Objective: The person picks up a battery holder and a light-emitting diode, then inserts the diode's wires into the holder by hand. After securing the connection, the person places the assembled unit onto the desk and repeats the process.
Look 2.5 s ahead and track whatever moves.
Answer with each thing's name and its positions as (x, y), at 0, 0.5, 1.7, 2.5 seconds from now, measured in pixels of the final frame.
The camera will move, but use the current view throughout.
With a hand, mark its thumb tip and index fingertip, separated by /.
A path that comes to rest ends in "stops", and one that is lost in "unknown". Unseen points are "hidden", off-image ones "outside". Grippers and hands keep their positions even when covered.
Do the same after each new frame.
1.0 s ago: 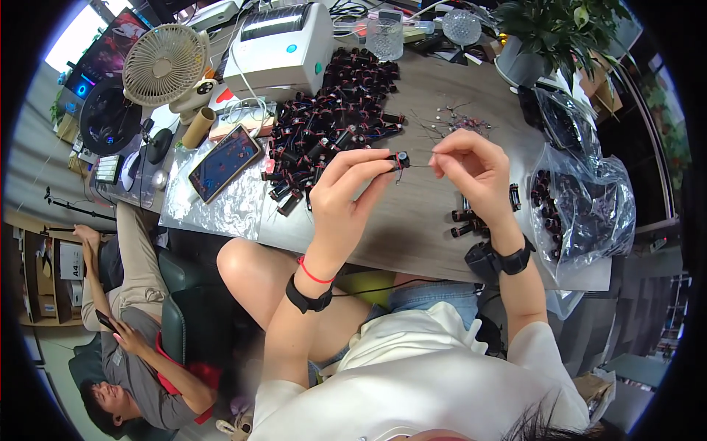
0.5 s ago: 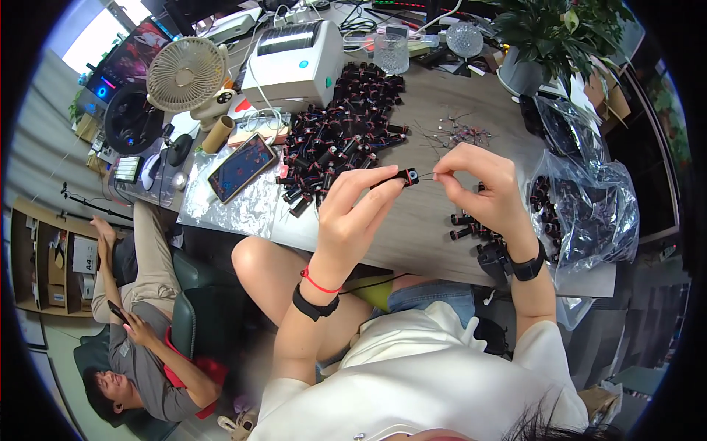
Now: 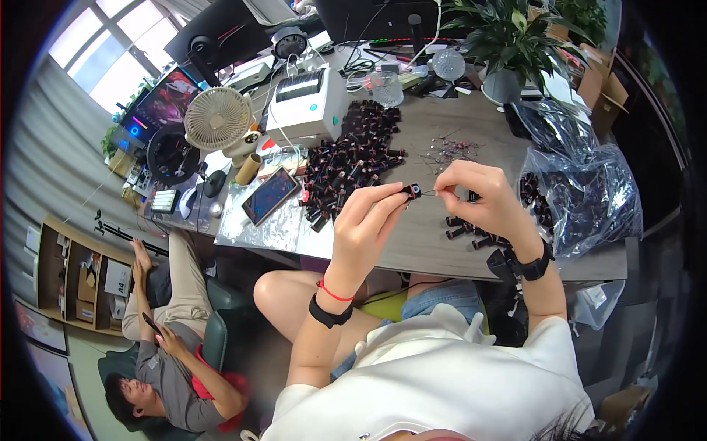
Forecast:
black battery holder: (402, 187) (413, 189) (447, 217) (397, 216)
right hand: (448, 195)/(444, 189) (451, 192)/(445, 186) (456, 227)/(445, 205) (405, 221)/(396, 207)

